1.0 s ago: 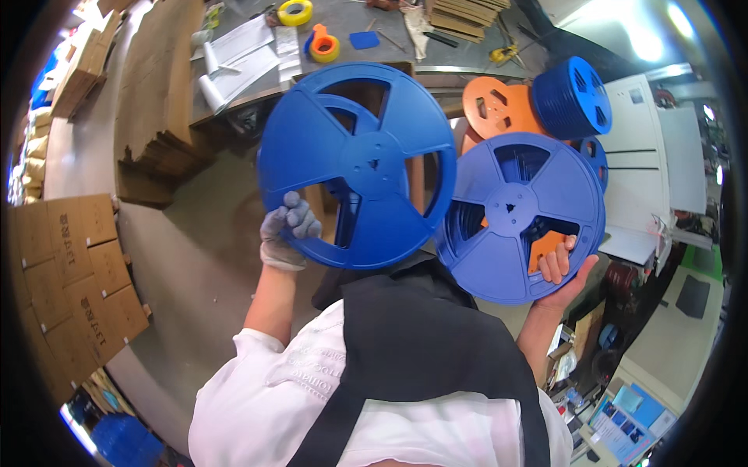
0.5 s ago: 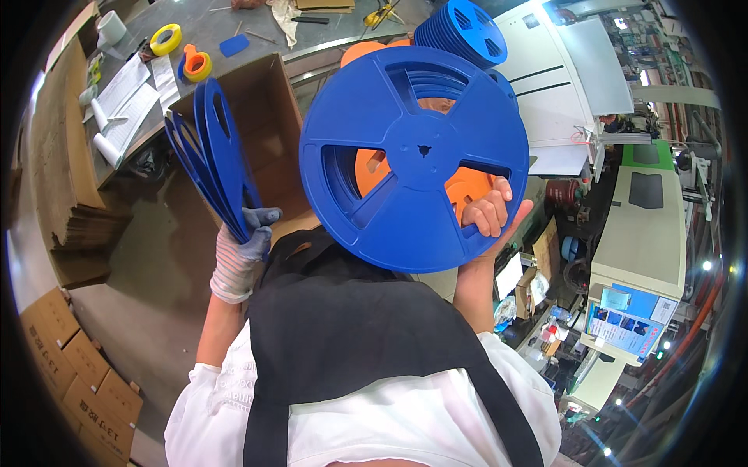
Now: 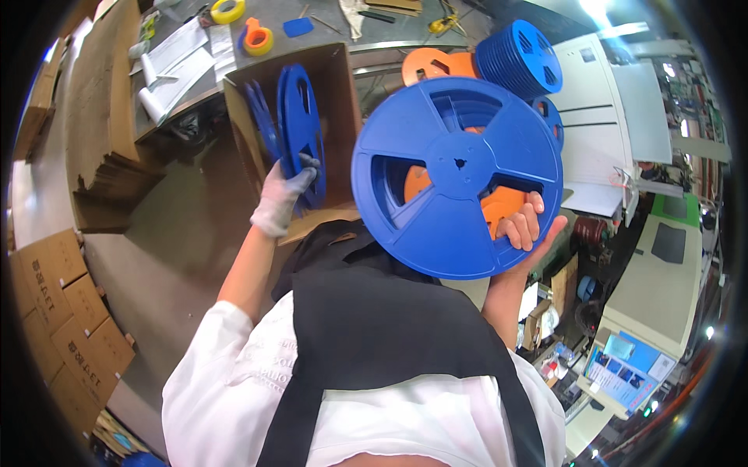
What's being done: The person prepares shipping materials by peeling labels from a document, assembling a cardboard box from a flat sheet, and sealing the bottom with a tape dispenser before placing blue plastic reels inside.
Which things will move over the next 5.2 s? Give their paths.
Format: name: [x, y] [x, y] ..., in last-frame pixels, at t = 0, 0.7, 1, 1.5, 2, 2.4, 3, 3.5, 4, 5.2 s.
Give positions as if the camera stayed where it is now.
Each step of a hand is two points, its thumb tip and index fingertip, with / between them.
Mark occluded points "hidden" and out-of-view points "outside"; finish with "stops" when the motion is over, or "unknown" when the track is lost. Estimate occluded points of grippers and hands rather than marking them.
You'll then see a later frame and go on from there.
stack of blue plastic reels: [458, 175] [446, 197] [425, 182] [417, 192] [412, 193] [412, 195] [417, 194] [421, 163] [418, 174] [423, 185]
blue plastic reel: [289, 134] [283, 169] [266, 172] [266, 172] [266, 172] [266, 172] [266, 172] [266, 172] [266, 172] hidden
blue plastic reel: [459, 166] [439, 185] [416, 175] [400, 186] [400, 187] [401, 188] [404, 186] [399, 155] [283, 152] [259, 170]
blue plastic reel: hidden hidden hidden hidden hidden hidden hidden hidden [401, 172] [423, 184]
left hand: [311, 171]/[310, 162] [279, 181]/[266, 180] [353, 167]/[342, 136] [394, 204]/[395, 168] [427, 214]/[442, 177] [401, 192]/[407, 155] [378, 214]/[391, 187] [379, 174]/[371, 153] [275, 172]/[319, 159] [258, 168]/[258, 160]
right hand: [566, 215]/[543, 211] [546, 210]/[516, 210] [535, 209]/[502, 211] [530, 226]/[491, 233] [523, 222]/[483, 232] [521, 217]/[481, 227] [523, 213]/[490, 224] [527, 181]/[481, 180] [450, 177]/[439, 170] [525, 221]/[503, 206]

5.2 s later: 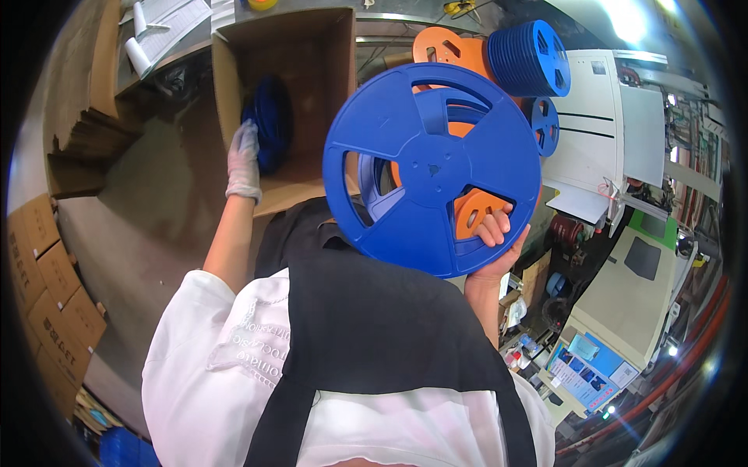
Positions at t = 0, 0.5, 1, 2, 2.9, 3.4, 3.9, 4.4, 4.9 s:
stack of blue plastic reels: [432, 170] [422, 180] [424, 186] [438, 179] [449, 166] [417, 166] [421, 181] [427, 183] [439, 150]
blue plastic reel: [432, 169] [420, 175] [424, 182] [303, 123] [282, 130] stops
blue plastic reel: hidden hidden hidden [425, 173] [440, 161] [416, 165] [418, 175] [424, 176] [414, 143]
left hand: [250, 130]/[250, 121] [446, 231]/[463, 183] [410, 208]/[418, 166] [276, 147]/[338, 140] [235, 179]/[247, 184] [296, 110]/[280, 85] [438, 214]/[456, 176] [347, 152]/[342, 129] [404, 167]/[391, 133]
right hand: [530, 223]/[511, 205] [526, 232]/[501, 217] [525, 233]/[499, 217] [473, 185]/[459, 182] [524, 210]/[501, 191] [526, 211]/[498, 198] [523, 212]/[490, 210] [527, 221]/[500, 210] [477, 199]/[438, 166]

